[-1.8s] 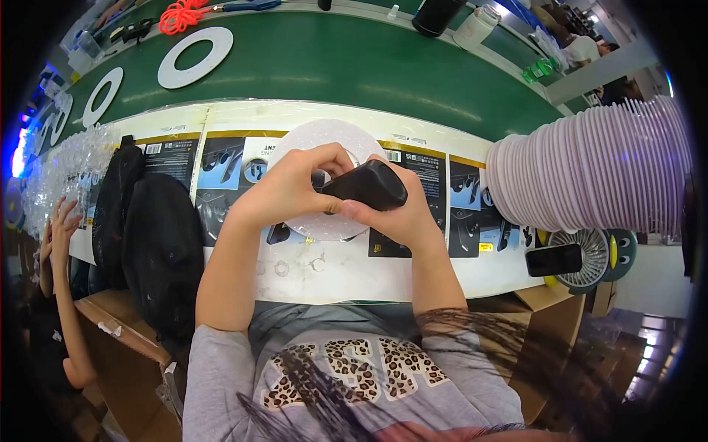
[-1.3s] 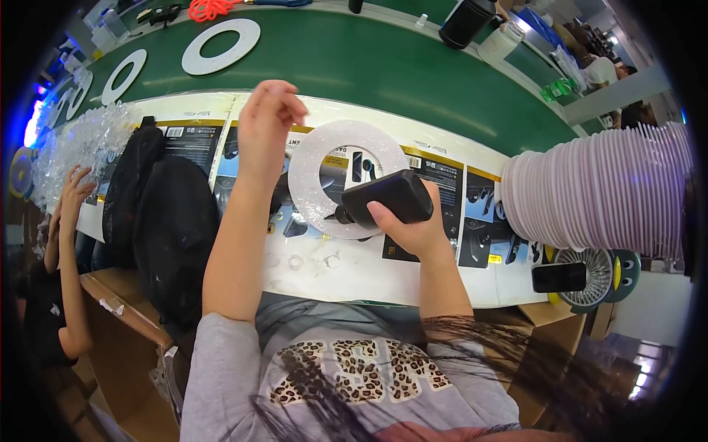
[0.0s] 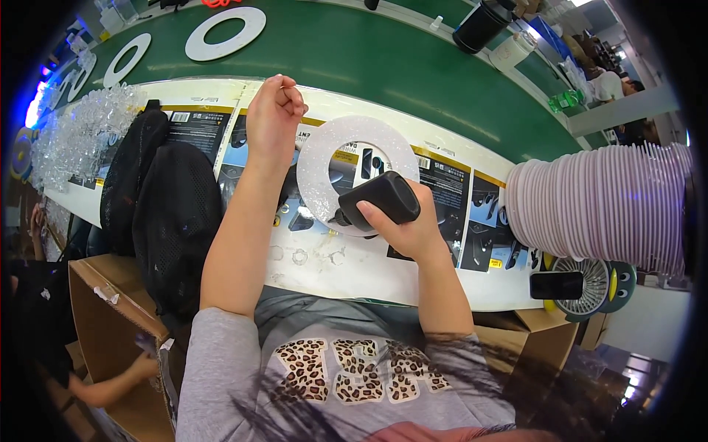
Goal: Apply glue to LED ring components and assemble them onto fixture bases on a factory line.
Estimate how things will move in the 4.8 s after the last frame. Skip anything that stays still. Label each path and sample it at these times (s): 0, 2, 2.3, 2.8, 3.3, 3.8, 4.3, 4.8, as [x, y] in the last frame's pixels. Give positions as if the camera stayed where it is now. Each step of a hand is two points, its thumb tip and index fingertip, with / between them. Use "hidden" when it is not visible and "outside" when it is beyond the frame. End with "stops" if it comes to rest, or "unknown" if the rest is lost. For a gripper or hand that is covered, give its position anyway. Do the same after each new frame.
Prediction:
black glue bottle: [377, 202] [377, 181] [376, 180] [381, 183] [360, 196] [361, 195] [359, 194] [385, 173]
right hand: [363, 209]/[369, 199] [363, 187]/[373, 180] [363, 187]/[373, 180] [368, 189]/[376, 178] [346, 208]/[354, 192] [349, 203]/[357, 191] [348, 203]/[356, 189] [396, 165]/[383, 163]

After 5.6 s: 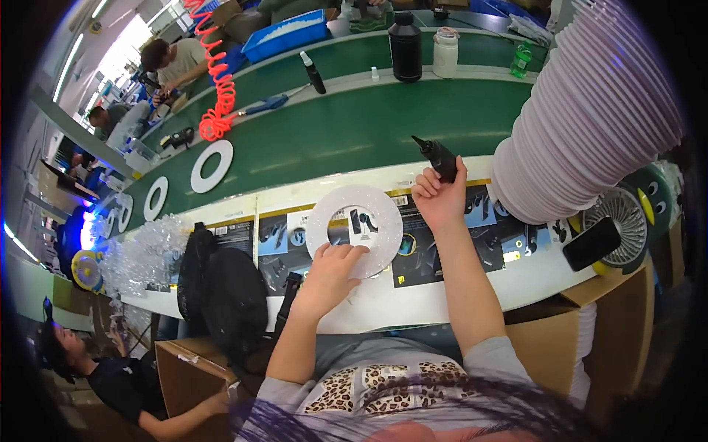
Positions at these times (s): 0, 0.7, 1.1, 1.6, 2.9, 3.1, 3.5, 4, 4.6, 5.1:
black glue bottle: [440, 160] [438, 158] [434, 161] [436, 156] [453, 154] [464, 152] [468, 154] [459, 155] [459, 158] [436, 175]
flat white ring: [354, 230] [339, 137] [324, 138] stops
small stack of white rings: hidden hidden hidden hidden outside [333, 160] [374, 230] stops
left hand: [357, 281]/[364, 251] [344, 169]/[351, 143] unknown
right hand: [459, 156]/[442, 179] [459, 155]/[440, 177] [452, 156]/[435, 176] [453, 154]/[437, 173] [468, 154]/[449, 172] [485, 156]/[466, 171] [490, 150]/[470, 172] [480, 145]/[464, 171] [476, 149]/[456, 154] [438, 164]/[444, 156]

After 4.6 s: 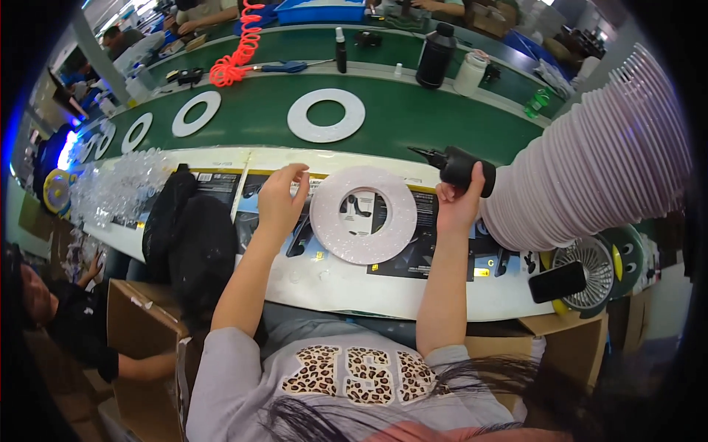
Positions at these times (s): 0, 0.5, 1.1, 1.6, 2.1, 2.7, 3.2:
black glue bottle: [462, 169] [438, 177] [405, 186] [396, 186] [396, 186] [405, 186] [407, 185]
small stack of white rings: [363, 214] [367, 212] [340, 235] stops
left hand: [306, 178]/[305, 172] [352, 202]/[346, 165] [341, 217]/[345, 176] [303, 156]/[315, 162] [291, 155]/[304, 160] [293, 155]/[305, 160] unknown
right hand: [481, 165]/[461, 165] [443, 168]/[449, 163] [401, 181]/[404, 177] [389, 181]/[392, 182] [389, 182]/[392, 182] [398, 179]/[402, 180] [401, 179]/[403, 183]

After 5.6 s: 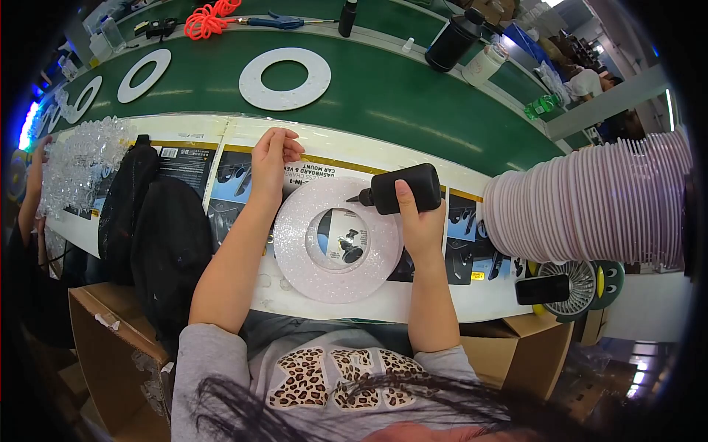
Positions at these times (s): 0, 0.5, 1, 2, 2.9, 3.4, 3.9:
black glue bottle: hidden [417, 191] [417, 190] [416, 188] [415, 189] [415, 188] [434, 188]
small stack of white rings: [337, 240] [337, 240] [337, 240] [337, 238] [323, 219] stops

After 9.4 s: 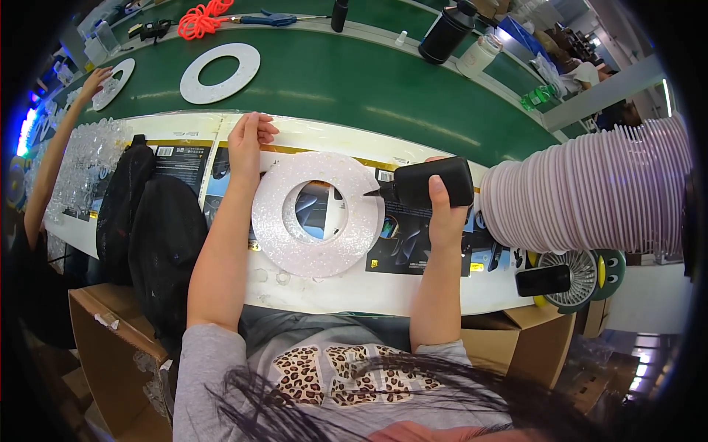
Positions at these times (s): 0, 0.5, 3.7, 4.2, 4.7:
black glue bottle: [429, 185] [409, 183] [348, 223] [348, 221] [359, 222]
right hand: [432, 176]/[432, 166] [425, 177]/[417, 158] [328, 245]/[328, 209] [331, 241]/[331, 208] [351, 245]/[345, 200]

